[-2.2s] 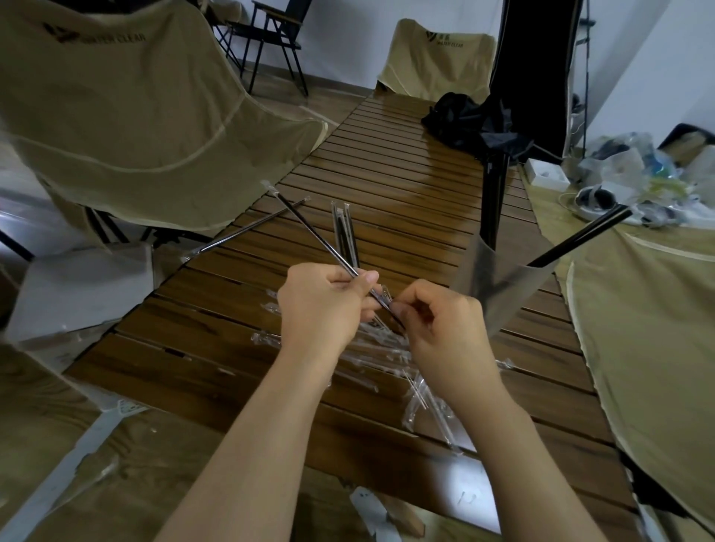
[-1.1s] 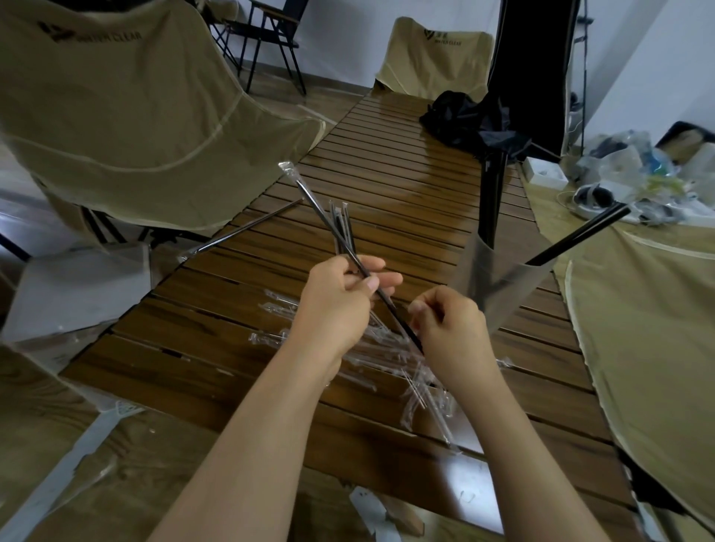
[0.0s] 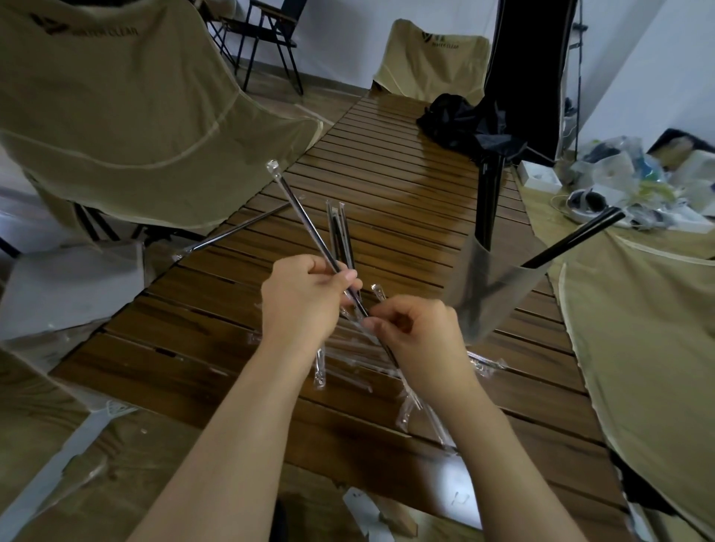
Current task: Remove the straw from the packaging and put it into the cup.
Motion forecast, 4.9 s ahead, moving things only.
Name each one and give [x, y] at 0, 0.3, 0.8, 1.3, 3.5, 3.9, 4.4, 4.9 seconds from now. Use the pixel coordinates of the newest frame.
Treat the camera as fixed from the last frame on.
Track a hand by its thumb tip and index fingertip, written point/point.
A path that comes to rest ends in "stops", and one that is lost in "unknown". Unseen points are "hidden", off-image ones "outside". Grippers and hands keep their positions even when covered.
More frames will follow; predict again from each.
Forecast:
black straw: [338, 272] [312, 257] [285, 243] [320, 266] [631, 225] hidden hidden hidden
black straw: [333, 240] [333, 240] [333, 240] [333, 240] [333, 240] [333, 240] [333, 240] [361, 245]
clear plastic straw wrapper: [318, 240] [284, 227] [241, 207] [270, 237] [354, 286] [348, 288] hidden hidden
clear plastic straw wrapper: [333, 240] [333, 240] [333, 240] [333, 240] [333, 240] [333, 240] [333, 240] [361, 245]
left hand: [352, 266]/[352, 265] [324, 256]/[323, 250] [295, 240]/[289, 231] [317, 255]/[318, 251] [378, 312]/[382, 313] [363, 310]/[372, 310] [349, 297]/[355, 265] [347, 286]/[347, 277]
right hand: [365, 316]/[363, 314] [368, 319]/[368, 320] [380, 323]/[379, 325] [378, 309]/[371, 301] [628, 218]/[587, 231] [499, 245]/[526, 216] [358, 334]/[371, 289] [379, 321]/[369, 319]

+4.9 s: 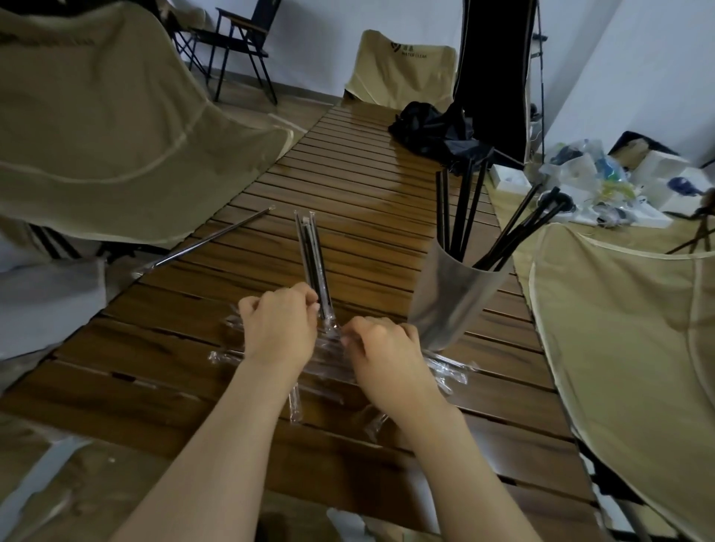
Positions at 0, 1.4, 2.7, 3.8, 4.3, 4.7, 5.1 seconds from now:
black straw: [305, 259] [281, 282] [320, 319] [351, 314] [343, 319] [331, 330] [331, 322]
clear plastic straw wrapper: [305, 259] [281, 282] [320, 319] [351, 314] [343, 319] [331, 330] [331, 322]
left hand: [317, 296]/[317, 287] [220, 275]/[239, 269] [324, 311]/[328, 309] [366, 306]/[369, 304] [346, 316]/[350, 304] [318, 320]/[325, 309] [328, 307]/[331, 305]
right hand: [349, 331]/[339, 329] [349, 316]/[351, 271] [346, 317]/[337, 320] [378, 320]/[366, 316] [391, 306]/[383, 302] [369, 313]/[359, 318] [348, 322]/[335, 318]

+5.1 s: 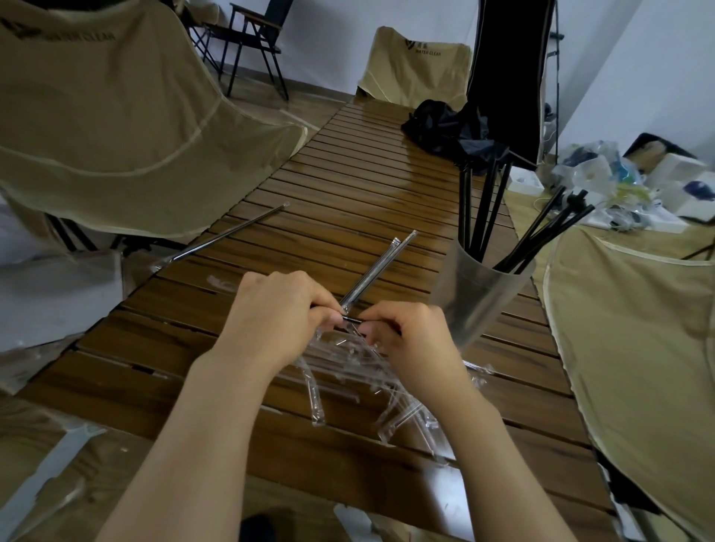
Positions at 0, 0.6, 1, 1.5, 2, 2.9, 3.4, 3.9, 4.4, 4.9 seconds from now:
black straw: [346, 320] [346, 316] [344, 323] [344, 324] [343, 323] [329, 320] [329, 318] [329, 313] [311, 311] [283, 287]
clear plastic straw wrapper: [346, 320] [346, 316] [344, 323] [344, 324] [343, 323] [318, 315] [318, 315] [309, 310] [266, 303] [205, 283]
left hand: [347, 305]/[348, 303] [348, 305]/[354, 296] [346, 304]/[345, 312] [350, 308]/[345, 334] [349, 306]/[345, 331] [342, 329]/[349, 317] [340, 309]/[338, 318] [337, 292]/[320, 327] [337, 310]/[345, 312] [309, 284]/[319, 286]
right hand: [365, 320]/[352, 316] [373, 315]/[363, 338] [369, 314]/[360, 322] [369, 314]/[360, 322] [365, 313]/[364, 317] [384, 313]/[381, 315] [354, 328]/[346, 334] [371, 317]/[362, 317] [378, 318]/[368, 316] [347, 337]/[355, 296]

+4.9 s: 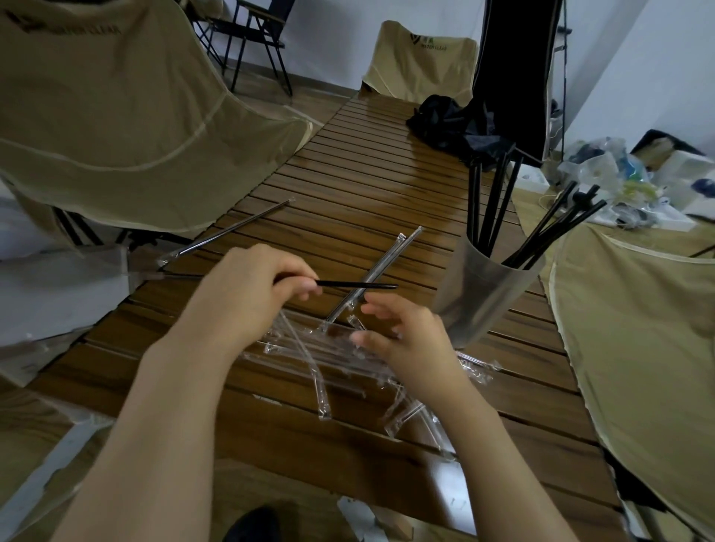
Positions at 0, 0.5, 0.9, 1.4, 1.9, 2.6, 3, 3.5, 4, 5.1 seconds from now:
black straw: [290, 282] [348, 287] [408, 271] [660, 189] [507, 260] hidden hidden hidden hidden hidden
black straw: [371, 273] [371, 273] [371, 273] [371, 273] [371, 273] [371, 273] [372, 278] [346, 257] [304, 224] [361, 293]
wrapped black straw: [371, 278] [371, 278] [371, 278] [371, 278] [371, 278] [371, 278] [380, 277] [369, 252] [371, 278] [371, 278]
clear plastic straw wrapper: [212, 277] [287, 306] [298, 314] [314, 323] [312, 319] hidden hidden hidden hidden hidden
clear plastic straw wrapper: [371, 273] [371, 273] [371, 273] [371, 273] [371, 273] [371, 273] [372, 278] [346, 257] [304, 224] [361, 293]
left hand: [317, 279]/[326, 281] [356, 291]/[367, 299] [359, 311]/[365, 317] [381, 335]/[391, 323] [406, 327]/[409, 327] [363, 303]/[369, 288] [341, 307]/[349, 294] [326, 264]/[329, 251] [308, 213]/[300, 212] [344, 256]/[340, 221]
right hand: [353, 332]/[361, 291] [393, 277]/[384, 267] [470, 236]/[446, 241] [671, 191]/[661, 164] [509, 257]/[498, 251] [386, 319]/[380, 305] [391, 317]/[380, 309] [397, 319]/[386, 309] [392, 315]/[394, 283] [385, 294]/[380, 290]

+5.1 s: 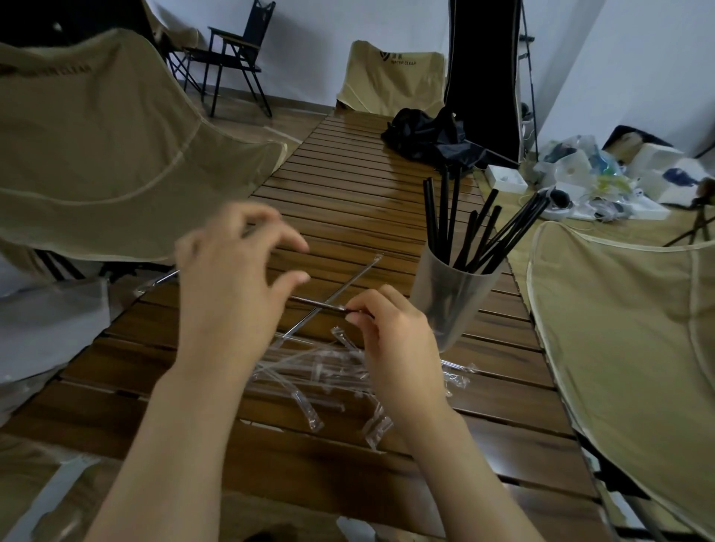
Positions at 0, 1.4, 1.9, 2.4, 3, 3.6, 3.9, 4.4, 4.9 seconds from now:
black straw: [335, 308] [343, 318] [332, 333] [329, 331] [328, 352] [325, 339] [321, 346] [324, 348] [330, 345]
clear plastic straw wrapper: [335, 308] [343, 318] [332, 333] [329, 331] [328, 352] [325, 339] [321, 346] [324, 348] [330, 345]
left hand: [310, 275]/[303, 242] [351, 300]/[349, 309] [336, 320]/[334, 320] [323, 316]/[324, 316] [336, 335]/[338, 338] [327, 323]/[322, 353] [326, 342]/[331, 339] [330, 348]/[338, 343] [339, 352]/[348, 338]
right hand: [354, 308]/[350, 305] [386, 326]/[367, 311] [354, 328]/[355, 330] [365, 321]/[360, 325] [350, 334]/[342, 334] [355, 343]/[348, 352] [341, 344]/[331, 341] [345, 337]/[338, 350] [358, 340]/[347, 348]

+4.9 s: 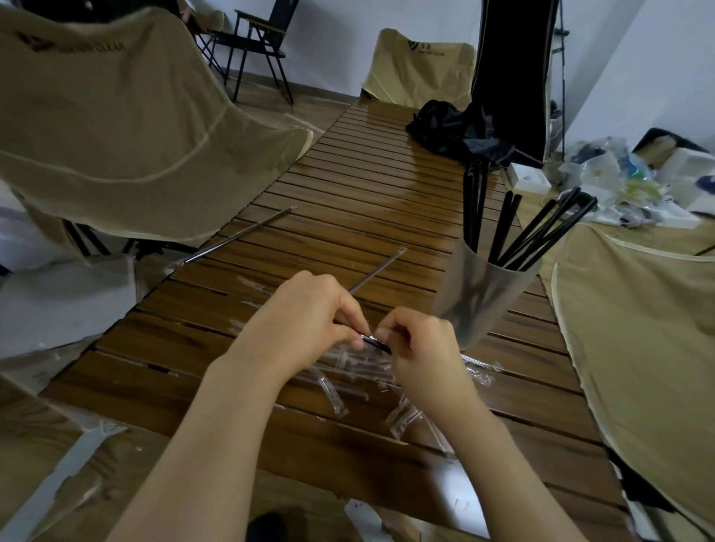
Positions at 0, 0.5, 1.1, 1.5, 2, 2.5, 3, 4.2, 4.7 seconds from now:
black straw: [357, 333] [342, 328] [315, 309] [271, 277] [379, 297] [481, 264] [653, 248] hidden hidden
wrapped black straw: [360, 285] [360, 285] [360, 285] [360, 285] [360, 285] [360, 285] [360, 285] [360, 285] [374, 269]
clear plastic straw wrapper: [357, 333] [331, 323] [271, 291] [210, 264] [295, 309] [297, 311] [292, 307] hidden hidden
left hand: [367, 341]/[377, 328] [356, 336]/[359, 323] [325, 307]/[325, 298] [285, 274]/[283, 264] [356, 311]/[360, 303] [353, 310]/[353, 308] [400, 330]/[405, 309] [334, 302]/[345, 290] [353, 293]/[359, 280]
right hand: [385, 331]/[375, 338] [403, 331]/[395, 340] [403, 322]/[396, 337] [382, 324]/[380, 333] [402, 290]/[383, 288] [498, 249]/[467, 256] [647, 234]/[603, 221] [378, 325]/[369, 301] [385, 324]/[375, 307]

